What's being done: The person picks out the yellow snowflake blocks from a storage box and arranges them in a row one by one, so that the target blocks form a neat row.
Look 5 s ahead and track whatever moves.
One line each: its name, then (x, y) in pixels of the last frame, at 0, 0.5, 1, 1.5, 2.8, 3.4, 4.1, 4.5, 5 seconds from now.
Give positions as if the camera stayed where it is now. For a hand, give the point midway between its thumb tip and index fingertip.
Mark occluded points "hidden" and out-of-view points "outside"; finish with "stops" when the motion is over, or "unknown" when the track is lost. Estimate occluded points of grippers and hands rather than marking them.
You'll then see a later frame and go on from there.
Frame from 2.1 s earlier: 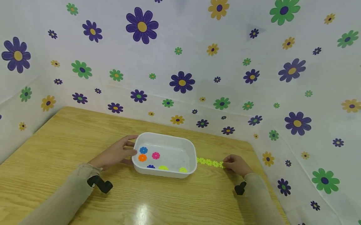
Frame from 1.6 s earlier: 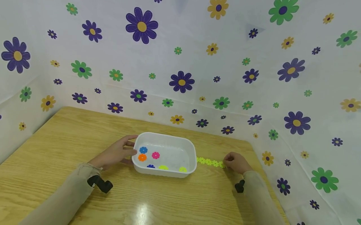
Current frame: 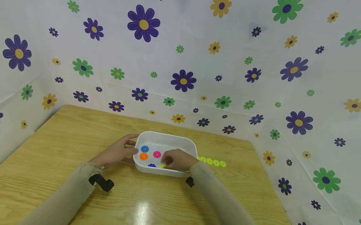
yellow snowflake block: (165, 166) (166, 166) (178, 157) (205, 153) (230, 165) stops
right hand: (164, 165) (167, 163) (180, 153) (206, 150) (230, 162) (227, 156) (184, 152) (167, 162) (163, 165)

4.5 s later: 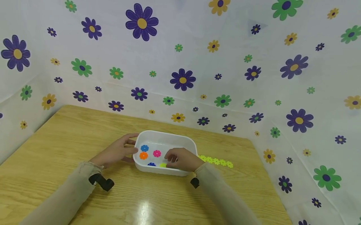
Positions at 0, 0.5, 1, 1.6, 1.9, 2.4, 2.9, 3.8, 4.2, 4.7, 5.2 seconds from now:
yellow snowflake block: (163, 166) (163, 164) (167, 164) (188, 152) (202, 151) (226, 159) (236, 165) (236, 166) stops
right hand: (167, 162) (163, 164) (169, 160) (189, 149) (203, 148) (226, 155) (236, 162) (237, 163) (213, 149) (187, 156) (182, 162)

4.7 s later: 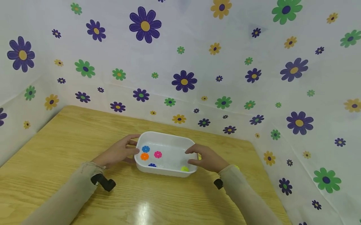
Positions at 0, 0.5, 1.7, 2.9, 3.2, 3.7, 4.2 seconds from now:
yellow snowflake block: (185, 169) (185, 169) (179, 165) (171, 161) (179, 153) (201, 150) (227, 155)
right hand: (188, 156) (183, 162) (180, 164) (174, 158) (182, 151) (204, 148) (228, 153)

